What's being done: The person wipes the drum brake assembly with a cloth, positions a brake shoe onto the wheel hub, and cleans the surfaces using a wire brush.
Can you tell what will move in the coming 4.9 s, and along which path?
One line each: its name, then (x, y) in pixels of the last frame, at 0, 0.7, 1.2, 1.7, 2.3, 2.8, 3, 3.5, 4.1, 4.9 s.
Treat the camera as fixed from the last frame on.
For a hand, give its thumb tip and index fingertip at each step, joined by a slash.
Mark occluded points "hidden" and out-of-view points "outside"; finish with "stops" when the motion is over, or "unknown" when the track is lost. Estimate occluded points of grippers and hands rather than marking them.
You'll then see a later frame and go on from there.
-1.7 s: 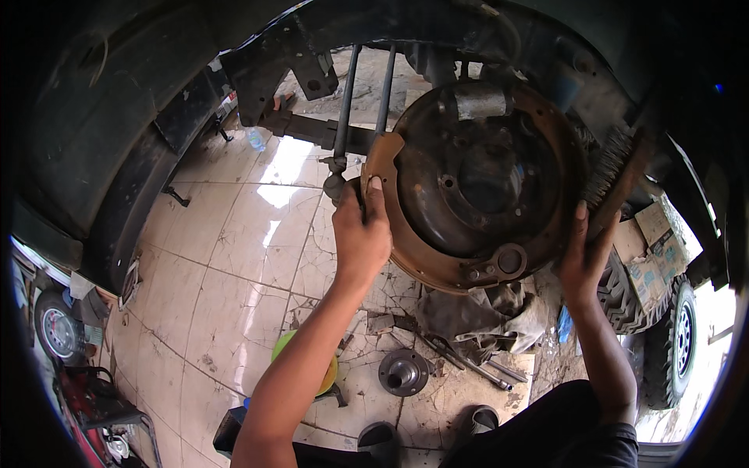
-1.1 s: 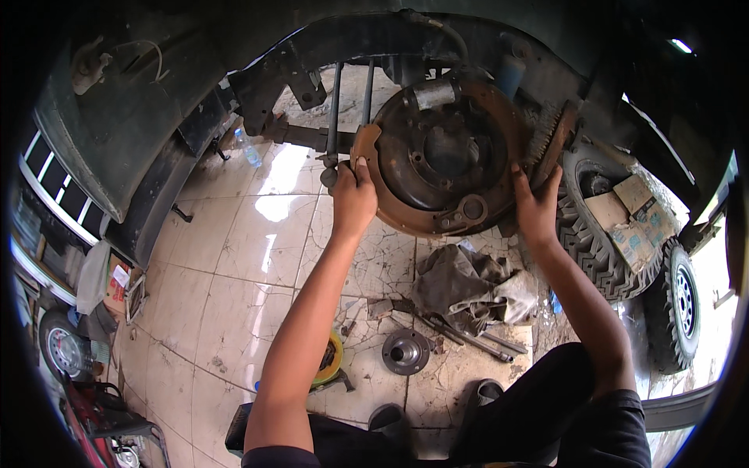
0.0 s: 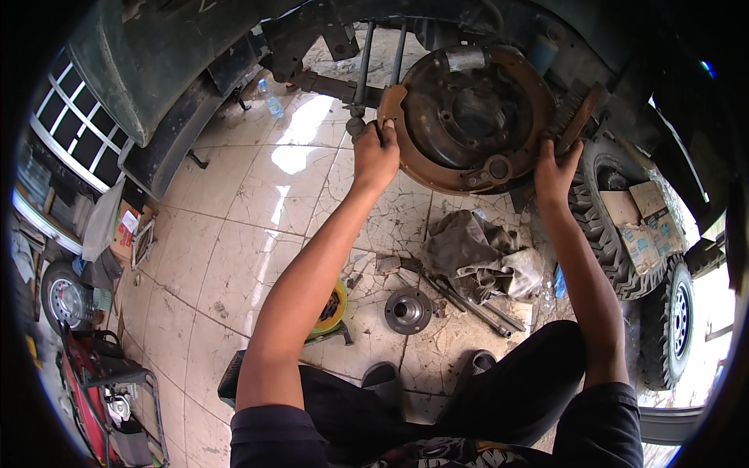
rusty joined pair of brake shoes: (482, 178) (472, 170) (456, 167) (456, 165) (456, 165) (462, 166) (461, 166) (459, 165) (464, 167) (465, 165)
wooden-handled wire brush: (575, 122) (571, 142) (561, 155) (559, 158) (558, 156) (575, 134) (571, 99) (448, 92) stops
left hand: (390, 120)/(386, 132) (394, 87)/(387, 103) (397, 69)/(388, 82) (396, 74)/(387, 86) (396, 76)/(382, 97) (399, 79)/(390, 102) stops
right hand: (546, 136)/(561, 130) (541, 150)/(552, 145) (527, 162)/(542, 159) (527, 158)/(538, 158) (530, 157)/(537, 160) (550, 150)/(566, 153) (554, 129)/(570, 121) (461, 116)/(456, 87) (470, 111)/(467, 84) (471, 102)/(463, 80)

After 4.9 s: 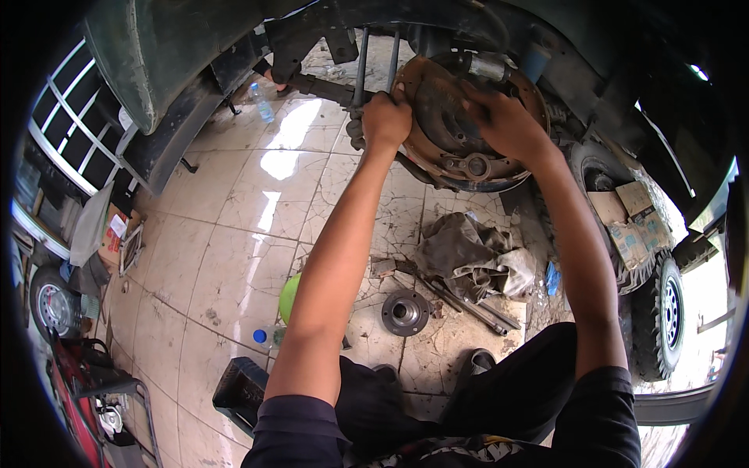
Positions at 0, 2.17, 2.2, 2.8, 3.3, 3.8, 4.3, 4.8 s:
rusty joined pair of brake shoes: (462, 167) (451, 167) (455, 167) (447, 166) (445, 168) (446, 169) stops
wooden-handled wire brush: (454, 94) (479, 112) (495, 98) (544, 71) (543, 80) (545, 76) (547, 82) (549, 82)
left hand: (401, 85)/(391, 105) (394, 86)/(384, 106) (393, 86)/(384, 105) (392, 82)/(383, 88) (411, 60)/(394, 71) (390, 69)/(379, 78) (384, 74)/(368, 93) (399, 65)/(372, 85)
right hand: (471, 106)/(463, 85) (495, 131)/(493, 105) (502, 119)/(502, 97) (531, 88)/(534, 89) (520, 98)/(522, 97) (522, 96)/(528, 99) stops

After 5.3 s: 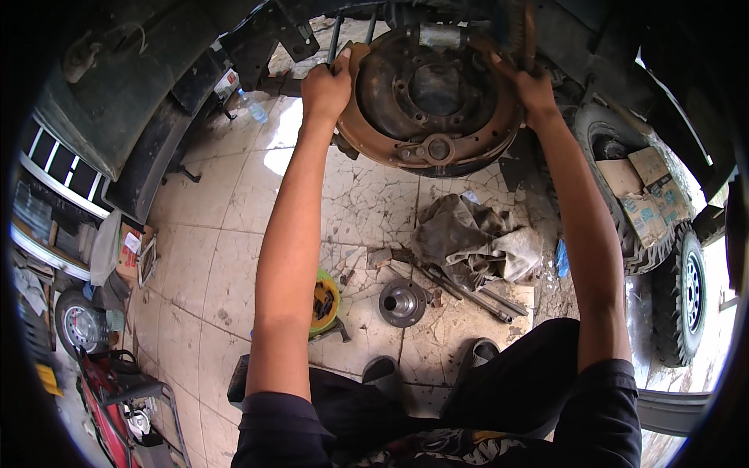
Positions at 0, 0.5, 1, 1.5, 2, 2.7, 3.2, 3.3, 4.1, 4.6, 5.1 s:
left hand: (349, 48)/(332, 74) (358, 37)/(334, 55) (357, 41)/(352, 52) (372, 54)/(355, 61) (376, 55)/(358, 62) (353, 38)/(361, 63) (367, 32)/(368, 45) (367, 30)/(369, 45) (364, 63)/(360, 63) (373, 51)/(360, 66) (369, 45)/(361, 68)

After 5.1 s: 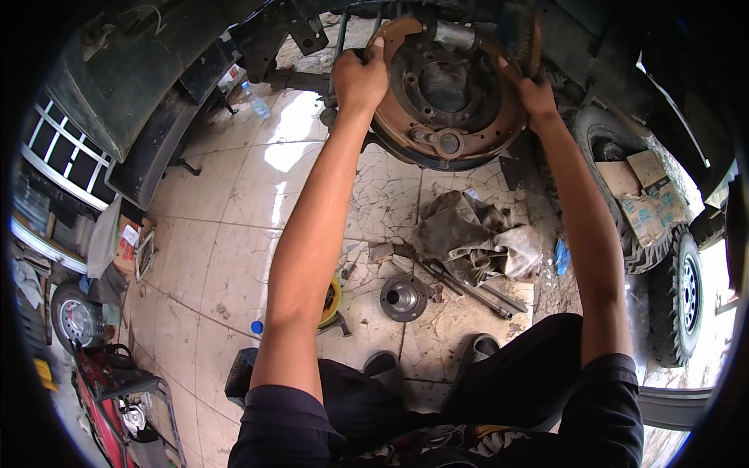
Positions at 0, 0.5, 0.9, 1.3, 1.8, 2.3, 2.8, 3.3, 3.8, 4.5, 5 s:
left hand: (380, 40)/(370, 63) (370, 47)/(359, 67) (368, 51)/(359, 68) (367, 57)/(356, 67) (348, 83)/(337, 94) (346, 86)/(335, 96) (349, 85)/(337, 93) (349, 77)/(335, 95) (371, 91)/(358, 109) (368, 101)/(345, 117) (372, 99)/(366, 107)
right hand: (502, 60)/(508, 64) (501, 62)/(507, 65) (500, 60)/(508, 63) (500, 58)/(509, 62) (502, 58)/(508, 60) (501, 58)/(508, 62) (500, 58)/(509, 62) (498, 59)/(507, 62) (500, 59)/(507, 62) (498, 61)/(505, 63) (514, 50)/(518, 69)

